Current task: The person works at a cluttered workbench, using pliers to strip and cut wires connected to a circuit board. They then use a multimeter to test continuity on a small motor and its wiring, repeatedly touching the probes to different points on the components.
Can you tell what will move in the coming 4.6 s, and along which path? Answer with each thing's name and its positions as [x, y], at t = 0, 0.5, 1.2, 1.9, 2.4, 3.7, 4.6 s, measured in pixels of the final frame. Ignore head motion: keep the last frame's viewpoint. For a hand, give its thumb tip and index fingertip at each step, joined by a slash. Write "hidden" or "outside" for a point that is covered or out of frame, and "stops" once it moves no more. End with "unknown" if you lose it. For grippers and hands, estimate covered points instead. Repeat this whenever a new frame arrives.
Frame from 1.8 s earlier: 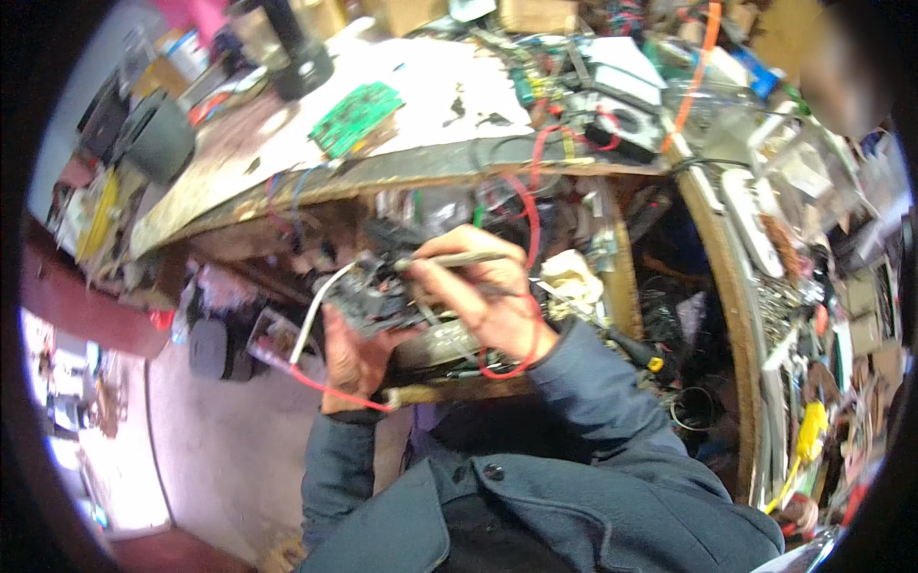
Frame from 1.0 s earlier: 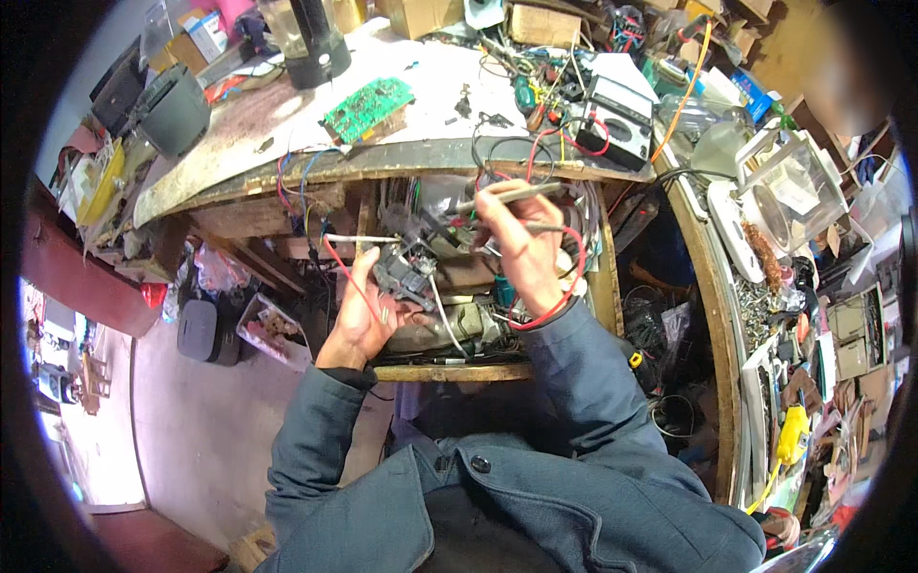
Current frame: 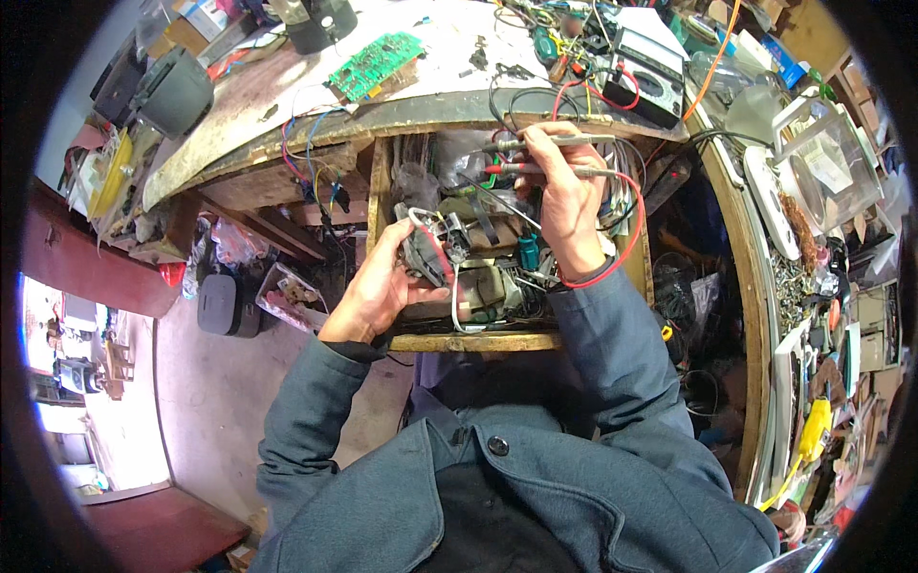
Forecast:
small electric motor with wires: [436, 244] [449, 277] [444, 282] [447, 268] [440, 265] [443, 265] [429, 264]
pair of red and black multimeter probes: [541, 156] [544, 167] [550, 245] [558, 233] [525, 231] [515, 249] [504, 228]
left hand: [403, 220]/[433, 224] [420, 263]/[439, 261] [418, 273]/[423, 247] [431, 298]/[407, 242] [425, 300]/[403, 243] [427, 303]/[410, 242] [408, 303]/[404, 247]
right hand: [534, 131]/[525, 136] [535, 146]/[528, 152] [550, 224]/[538, 225] [538, 223]/[530, 212] [503, 228]/[500, 228] [487, 246]/[486, 243] [473, 235]/[474, 233]

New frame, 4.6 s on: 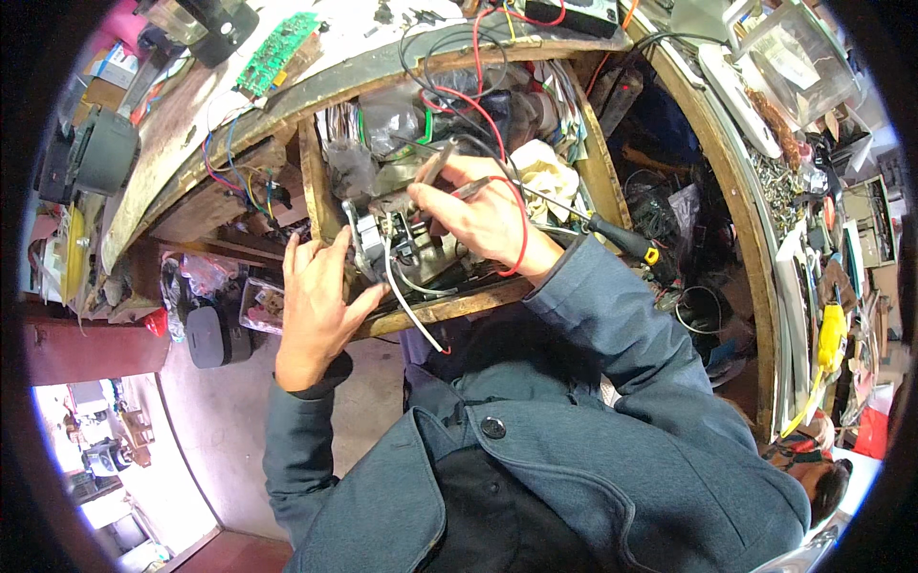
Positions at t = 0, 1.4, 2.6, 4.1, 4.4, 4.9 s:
left hand: [368, 285]/[348, 228] [337, 268]/[341, 252] stops

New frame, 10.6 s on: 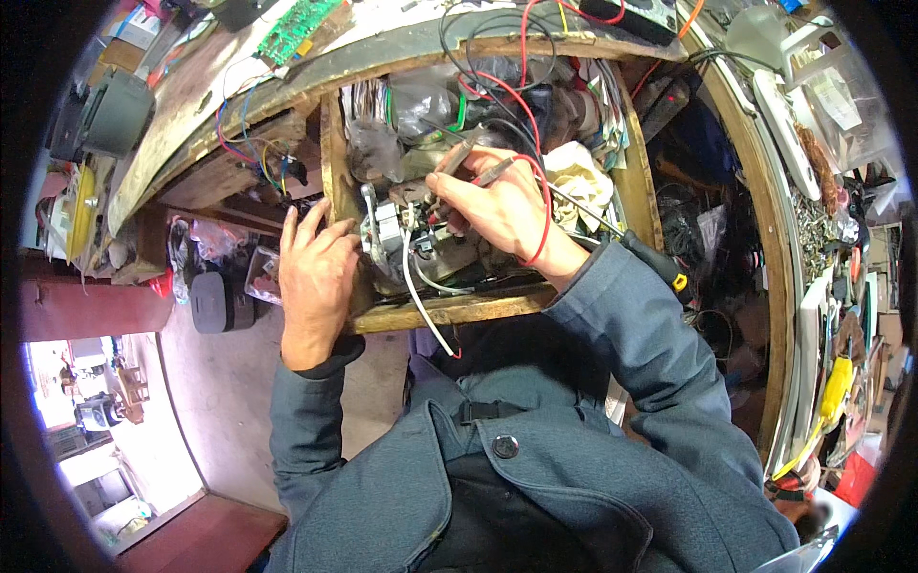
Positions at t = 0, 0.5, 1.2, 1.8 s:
small electric motor with wires: [392, 226] [397, 227] [405, 225] [414, 224]
pair of red and black multimeter probes: [466, 170] [477, 170] [487, 158] [516, 145]
left hand: [350, 254]/[354, 238] [355, 249]/[354, 238] [403, 271]/[357, 167] [430, 269]/[359, 157]
right hand: [435, 180]/[438, 185] [437, 182]/[443, 184] [455, 149]/[458, 162] [492, 122]/[490, 137]

